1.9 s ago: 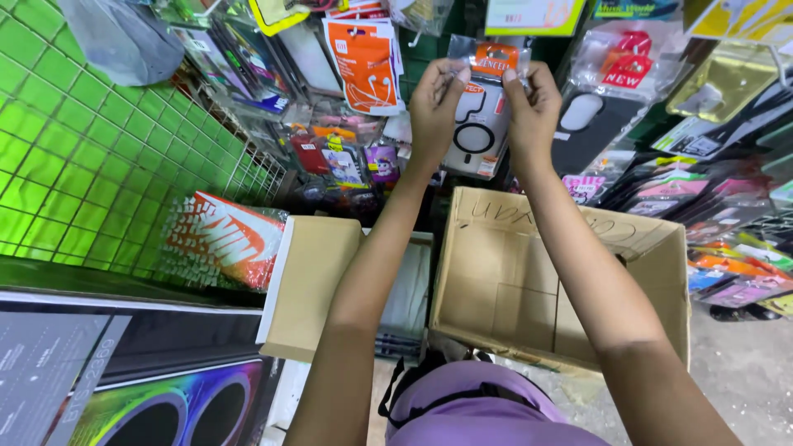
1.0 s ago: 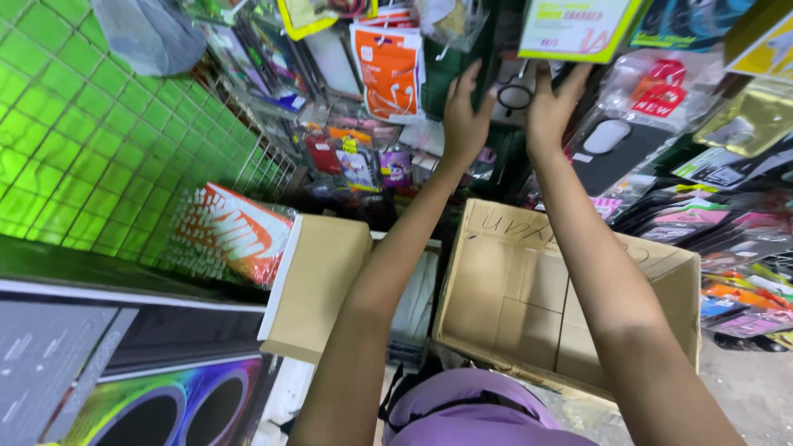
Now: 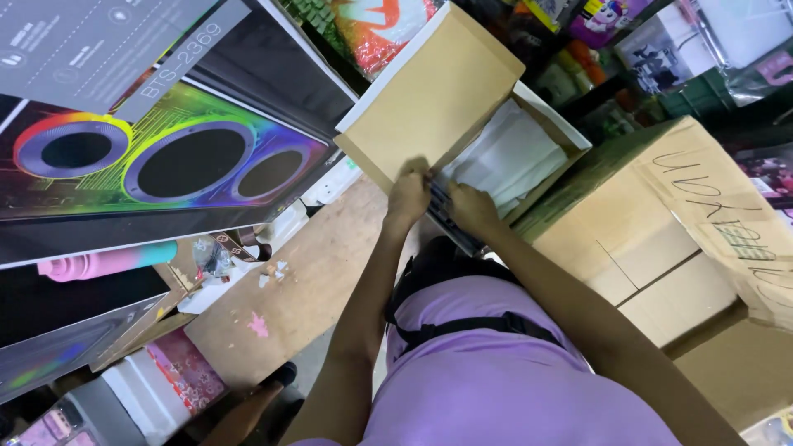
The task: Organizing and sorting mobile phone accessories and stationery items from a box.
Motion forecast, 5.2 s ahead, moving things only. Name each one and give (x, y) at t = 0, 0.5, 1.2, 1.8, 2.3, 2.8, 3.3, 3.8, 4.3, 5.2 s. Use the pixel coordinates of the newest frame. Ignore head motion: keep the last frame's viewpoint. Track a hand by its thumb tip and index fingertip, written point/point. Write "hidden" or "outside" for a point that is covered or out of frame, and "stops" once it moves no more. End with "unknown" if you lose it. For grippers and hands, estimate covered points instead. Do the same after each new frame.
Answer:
packaged blue phone case: (449, 208) (447, 201) (473, 182) (538, 106) outside outside outside outside stops
left hand: (429, 183)/(423, 183) (424, 177)/(425, 171) (445, 158)/(437, 143) (554, 120)/(556, 127) outside outside outside (446, 160)/(441, 159) (421, 188)/(426, 183) (428, 165)/(414, 161)
right hand: (450, 202)/(453, 192) (461, 196)/(461, 189) (489, 172)/(488, 147) (540, 164)/(571, 111) outside outside outside (591, 122)/(644, 69) (449, 204)/(450, 190) (446, 200)/(453, 182)

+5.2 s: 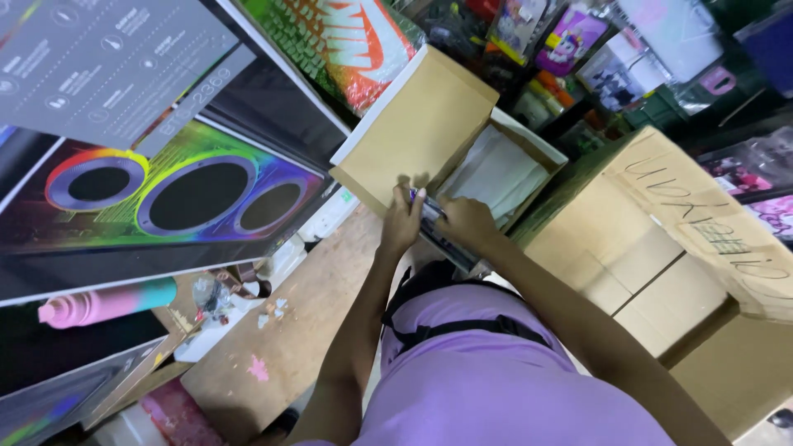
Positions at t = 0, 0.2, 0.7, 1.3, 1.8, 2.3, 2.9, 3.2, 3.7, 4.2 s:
packaged black phone case: (434, 213) (450, 197) (520, 161) outside outside outside outside stops
left hand: (422, 191)/(408, 189) (435, 186)/(408, 169) (497, 156)/(494, 167) outside outside outside outside (579, 147)/(587, 126) (461, 234)/(457, 211) (451, 252)/(441, 230)
right hand: (441, 224)/(446, 207) (465, 196)/(467, 187) (523, 191)/(550, 144) outside outside outside outside outside (478, 223)/(475, 200) (448, 256)/(458, 251)

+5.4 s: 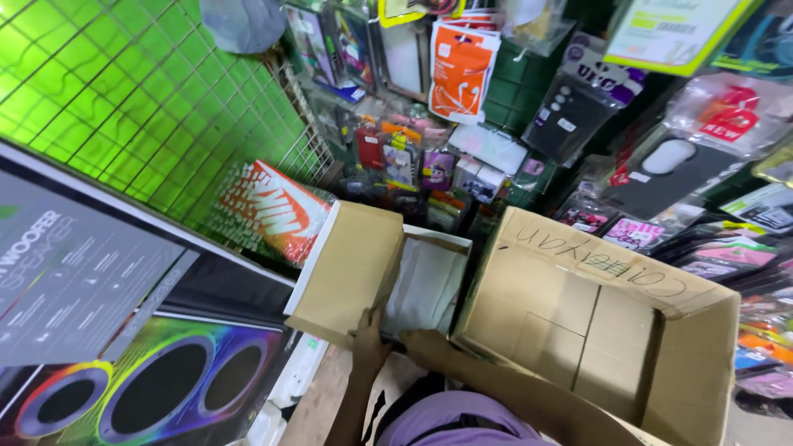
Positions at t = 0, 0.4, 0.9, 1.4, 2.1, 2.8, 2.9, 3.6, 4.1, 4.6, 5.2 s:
packaged dark grey phone case: (399, 343) (394, 328) (396, 287) (435, 222) (568, 135) (585, 113) (580, 114) (556, 119) stops
white shoebox with hinged lid: (388, 282) (388, 282) (388, 282) (388, 282) (388, 282) (388, 282) (388, 282) (392, 276) (396, 277) (434, 281) (428, 278)
left hand: (397, 341)/(381, 301) (391, 332)/(358, 290) (374, 284)/(351, 261) (441, 222)/(440, 229) (590, 113)/(591, 76) (601, 84)/(601, 45) (594, 88)/(591, 51) (341, 307)/(308, 309) (354, 328)/(350, 325) (388, 346)/(369, 330) (394, 323)/(377, 327)
right hand: (405, 345)/(405, 339) (405, 336)/(403, 326) (428, 296)/(424, 281) (454, 277)/(463, 229) (623, 102)/(607, 112) (638, 69)/(634, 60) (634, 72)/(632, 61) (461, 224)/(463, 199) (445, 282)/(442, 255) (463, 247)/(482, 238) (444, 276)/(471, 257)

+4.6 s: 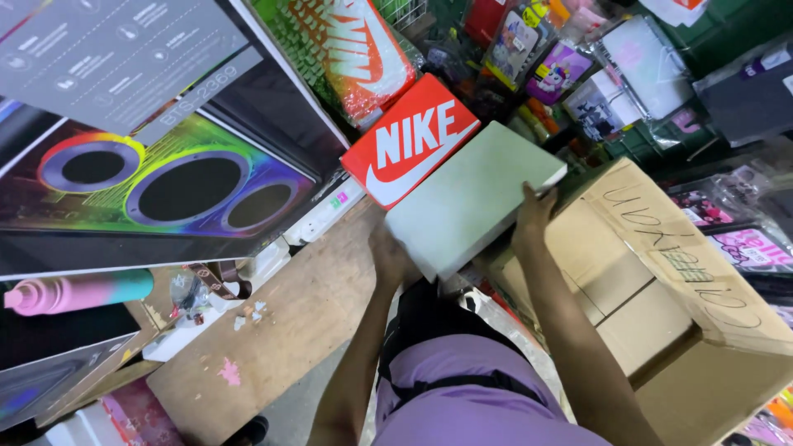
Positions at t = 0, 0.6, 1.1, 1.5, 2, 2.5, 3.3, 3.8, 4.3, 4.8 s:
white shoebox with hinged lid: (473, 201) (469, 195) (471, 194) (443, 203) (410, 29) outside (343, 10) stops
red Nike shoebox: (410, 140) (410, 140) (410, 140) (410, 140) (410, 140) (410, 140) (410, 140) (419, 125) (432, 125) (417, 112)
left hand: (402, 239)/(391, 215) (418, 221)/(398, 217) (432, 231)/(396, 210) (397, 224)/(343, 191) (377, 101)/(349, 101) (340, 35)/(331, 70) (371, 180)/(339, 180) (388, 187)/(370, 184) (363, 173)/(361, 172) (347, 117)/(344, 136)
right hand: (527, 181)/(551, 181) (490, 201)/(526, 195) (493, 199)/(530, 190) (506, 225)/(521, 196) (499, 216)/(491, 200) (513, 217)/(501, 207) (463, 147)/(466, 151) (446, 140)/(464, 148) (471, 137)/(473, 139) (445, 167)/(454, 172)

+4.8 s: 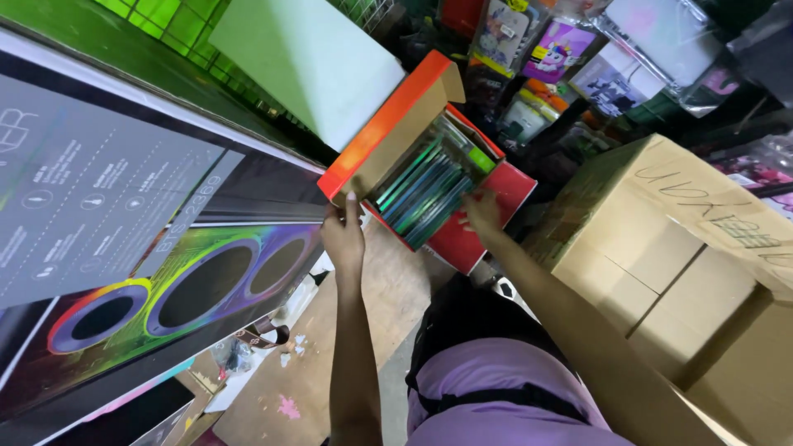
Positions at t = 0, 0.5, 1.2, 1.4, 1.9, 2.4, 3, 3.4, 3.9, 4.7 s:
red Nike shoebox: (421, 167) (427, 169) (447, 190) (452, 186) (492, 190) (464, 192) (474, 166) (476, 186) stops
left hand: (350, 194)/(352, 207) (350, 198)/(356, 215) (353, 210)/(359, 220) (356, 203)/(352, 212) (478, 197)/(465, 176) (488, 199)/(467, 181) (501, 192)/(480, 158) (651, 229)/(646, 194) outside outside
right hand: (462, 194)/(473, 194) (477, 192)/(486, 188) (503, 204)/(503, 195) (515, 203)/(515, 201) (558, 197)/(557, 192) (660, 255)/(656, 251) (682, 291)/(681, 284) outside outside outside

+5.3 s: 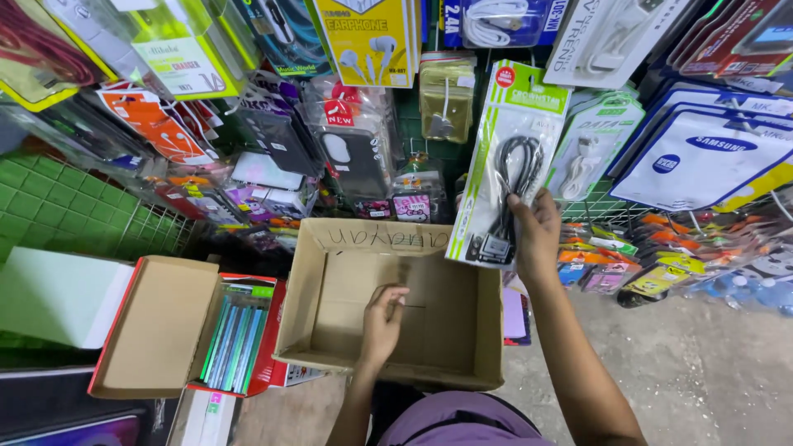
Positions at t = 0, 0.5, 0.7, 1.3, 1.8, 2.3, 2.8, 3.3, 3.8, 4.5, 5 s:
black cable in green and white packet: (511, 167) (499, 176) (442, 221) (338, 248) (343, 232) (346, 239) (343, 229) stops
cable in blue and clear packet: hidden hidden (498, 137) (498, 137) (498, 137) (498, 137) (498, 137) (498, 137) (509, 118) (495, 151) (384, 255)
left hand: (399, 301)/(404, 289) (379, 303)/(386, 295) (359, 306)/(363, 295) (307, 254)/(301, 255) (306, 235)/(300, 230) (307, 240)/(303, 237) (296, 237)/(270, 218) (388, 245)/(388, 235) (399, 251)/(401, 246) (399, 251)/(402, 248) (340, 247)/(345, 226)
right hand: (513, 197)/(519, 190) (482, 238)/(494, 224) (433, 273)/(438, 249) (338, 261)/(338, 253) (342, 237)/(346, 238) (347, 243)/(351, 243) (362, 243)/(361, 234) (509, 154)/(512, 147) (512, 139)/(508, 145) (485, 223)/(496, 200) (404, 298)/(408, 279)

